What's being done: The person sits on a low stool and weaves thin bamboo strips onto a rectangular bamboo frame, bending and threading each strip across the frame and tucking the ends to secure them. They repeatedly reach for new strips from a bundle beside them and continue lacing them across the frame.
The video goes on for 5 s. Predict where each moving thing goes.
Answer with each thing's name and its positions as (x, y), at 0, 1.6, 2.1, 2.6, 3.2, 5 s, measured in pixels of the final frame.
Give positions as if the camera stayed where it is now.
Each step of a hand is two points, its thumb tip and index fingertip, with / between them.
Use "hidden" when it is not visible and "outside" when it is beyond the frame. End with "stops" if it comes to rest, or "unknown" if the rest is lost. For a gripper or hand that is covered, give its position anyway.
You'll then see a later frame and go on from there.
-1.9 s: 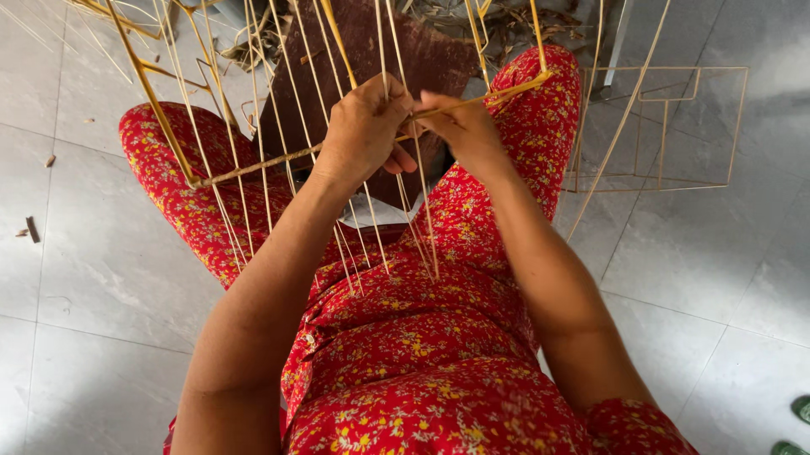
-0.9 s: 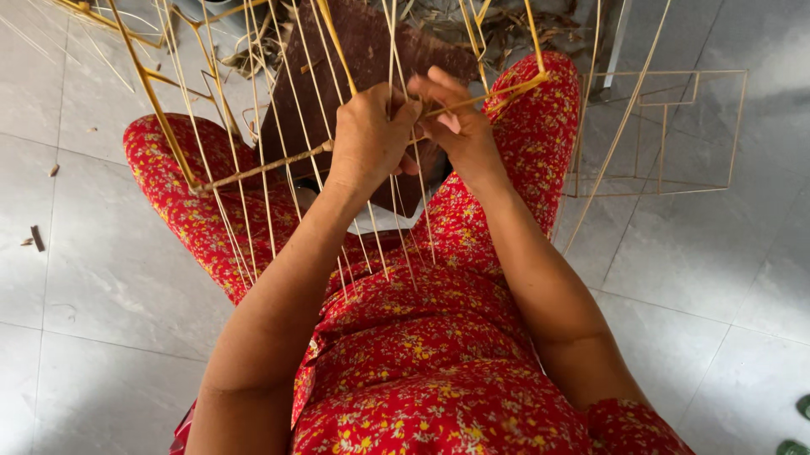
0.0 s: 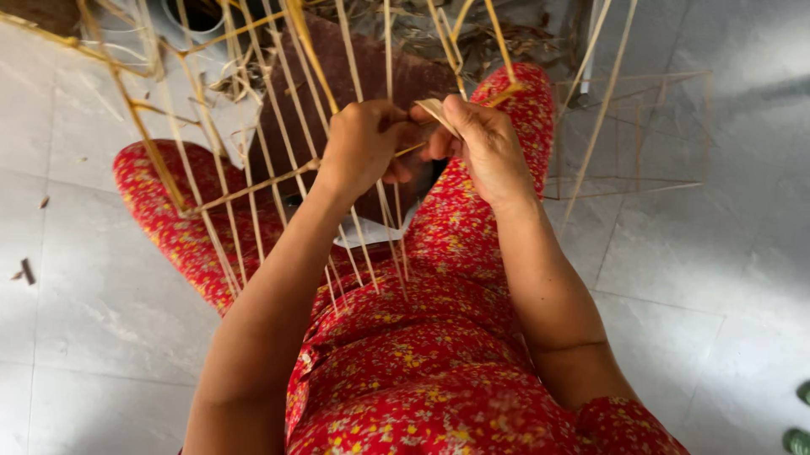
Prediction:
yellow rectangular frame with ribs: (323, 82) (315, 78) (316, 82) (320, 84) (300, 78) (321, 94)
short dried fiber strip: (435, 114) (407, 75) (395, 77) (407, 89) (391, 72) (401, 97)
thin bamboo stick: (585, 61) (663, 98) (536, 79) (458, 67) (469, 94) (407, 121)
left hand: (408, 130)/(405, 125) (402, 118)/(398, 123) (397, 113)/(396, 121) (403, 120)/(402, 129) (389, 108)/(388, 116) (398, 131)/(396, 128)
right hand: (459, 103)/(432, 114) outside/(732, 14) unknown

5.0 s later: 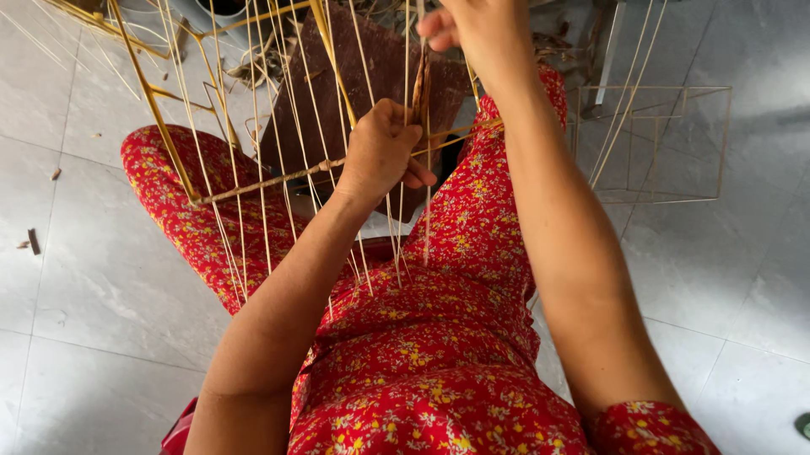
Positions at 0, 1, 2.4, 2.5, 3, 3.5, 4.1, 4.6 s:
yellow rectangular frame with ribs: (339, 82) (339, 81) (340, 79) (340, 79) (341, 77) (340, 78) (332, 73) (332, 66)
short dried fiber strip: (420, 91) (413, 102) (437, 129) (442, 105) (443, 125) (446, 132) (448, 108) (442, 111)
thin bamboo stick: (427, 114) (428, 132) (420, 124) (418, 124) (420, 122) (423, 125) (419, 108) (416, 106)
thin bamboo stick: (624, 116) (624, 116) (624, 116) (624, 116) (624, 116) (624, 116) (624, 116) (597, 156)
left hand: (415, 126)/(413, 123) (410, 127)/(413, 104) (433, 135)/(423, 128) (436, 128)/(423, 128) (429, 120)/(428, 135) (418, 134)/(410, 95) (442, 125)/(444, 133) (438, 125)/(438, 130)

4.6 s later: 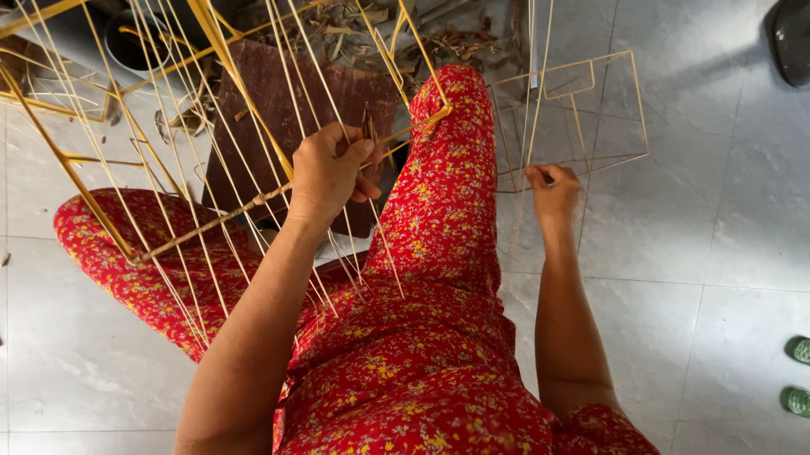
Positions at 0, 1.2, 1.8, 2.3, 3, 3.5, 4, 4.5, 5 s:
yellow rectangular frame with ribs: (249, 104) (254, 112) (262, 126) (260, 120) (258, 112) (262, 117) (249, 92) (235, 83) (243, 97)
short dried fiber strip: (368, 126) (364, 129) (369, 142) (370, 144) (382, 140) (380, 144) hidden hidden hidden
thin bamboo stick: (342, 126) (347, 133) (353, 149) (348, 142) (348, 135) (347, 131) (351, 110) hidden hidden
thin bamboo stick: (532, 139) hidden (373, 148) (370, 141) (374, 144) (359, 136) (366, 107) hidden hidden
left hand: (366, 140)/(369, 145) (363, 133)/(362, 133) (360, 136)/(359, 131) (359, 134)/(350, 131) (360, 134)/(378, 130) (362, 126)/(366, 134) (385, 143)/(378, 131) (377, 141)/(376, 145) (375, 154)/(375, 161)

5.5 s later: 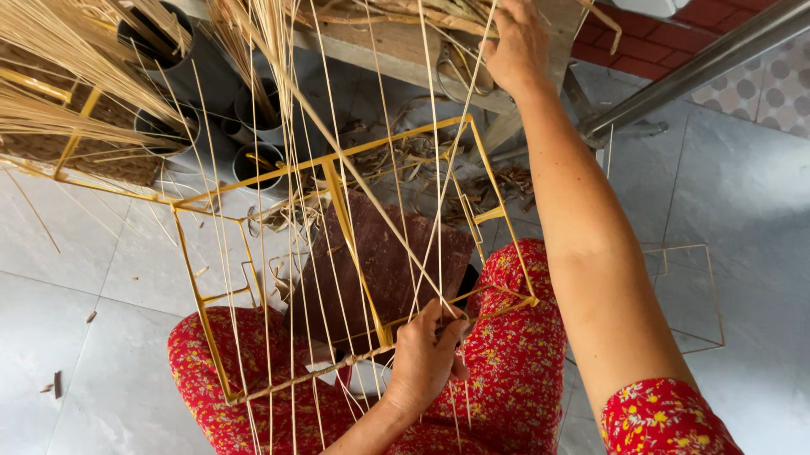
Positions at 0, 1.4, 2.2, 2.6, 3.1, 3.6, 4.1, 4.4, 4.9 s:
long dried fiber strip: hidden (674, 142) (570, 305) (558, 303) (533, 327) (545, 303) (541, 303) (538, 304) (527, 308)
left hand: (462, 322)/(459, 327) (465, 314)/(461, 315) stops
right hand: (473, 38)/outside (695, 143)/(691, 143) (713, 353)/(707, 345) (672, 329)/(672, 315) (520, 321)/(517, 306) (552, 304)/(546, 293) (541, 300)/(537, 295) (535, 309)/(530, 302) (471, 302)/(477, 300)

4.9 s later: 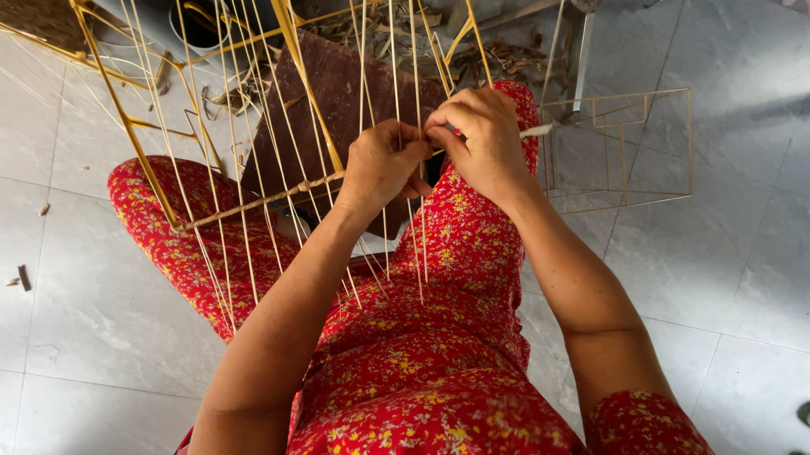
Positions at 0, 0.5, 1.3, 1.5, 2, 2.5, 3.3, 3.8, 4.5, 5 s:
long dried fiber strip: (487, 135) (486, 129) (477, 64) (516, 64) (427, 91) (523, 166) (404, 89) (506, 186) (433, 57) (417, 44)
thin bamboo stick: (547, 82) (547, 82) (547, 82) (547, 82) (547, 82) (547, 82) (547, 82) (547, 82) (547, 82) (728, 110)
left hand: (425, 142)/(424, 146) (425, 134)/(421, 135) (432, 132)/(422, 135) (430, 133)/(424, 143) (418, 129)/(429, 137) (419, 138)/(412, 104) (427, 133)/(431, 153) (436, 148)/(431, 139) stops
right hand: (429, 131)/(435, 127) (463, 142)/(460, 134) (458, 105)/(463, 109) (454, 170)/(447, 160) (446, 172)/(439, 171) (504, 72)/(480, 86) (448, 169)/(441, 147) (477, 124)/(461, 136) (542, 123)/(553, 100) outside/(802, 62)

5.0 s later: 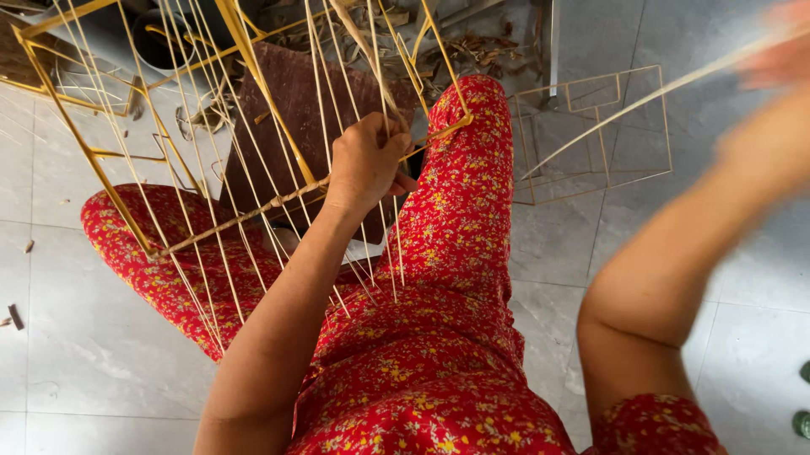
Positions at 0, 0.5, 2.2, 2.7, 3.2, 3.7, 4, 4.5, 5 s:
yellow rectangular frame with ribs: (268, 99) (261, 84) (273, 94) (275, 94) (261, 80) (257, 90) stops
long dried fiber strip: (364, 51) (340, 33) (314, 8) (321, 23) (327, 33) stops
thin bamboo stick: (658, 94) (604, 265) hidden hidden hidden (622, 59) (599, 69) (568, 98) (561, 104)
thin bamboo stick: hidden hidden hidden hidden hidden (472, 106) (466, 137) stops
right hand: (780, 27)/(753, 32) (638, 34)/(625, 16) (418, 140)/(421, 131) (415, 136)/(419, 125) (423, 104)/(413, 105) (624, 92)/(607, 90) (600, 75)/(597, 73) (588, 95)/(602, 89) (547, 151)/(557, 155)

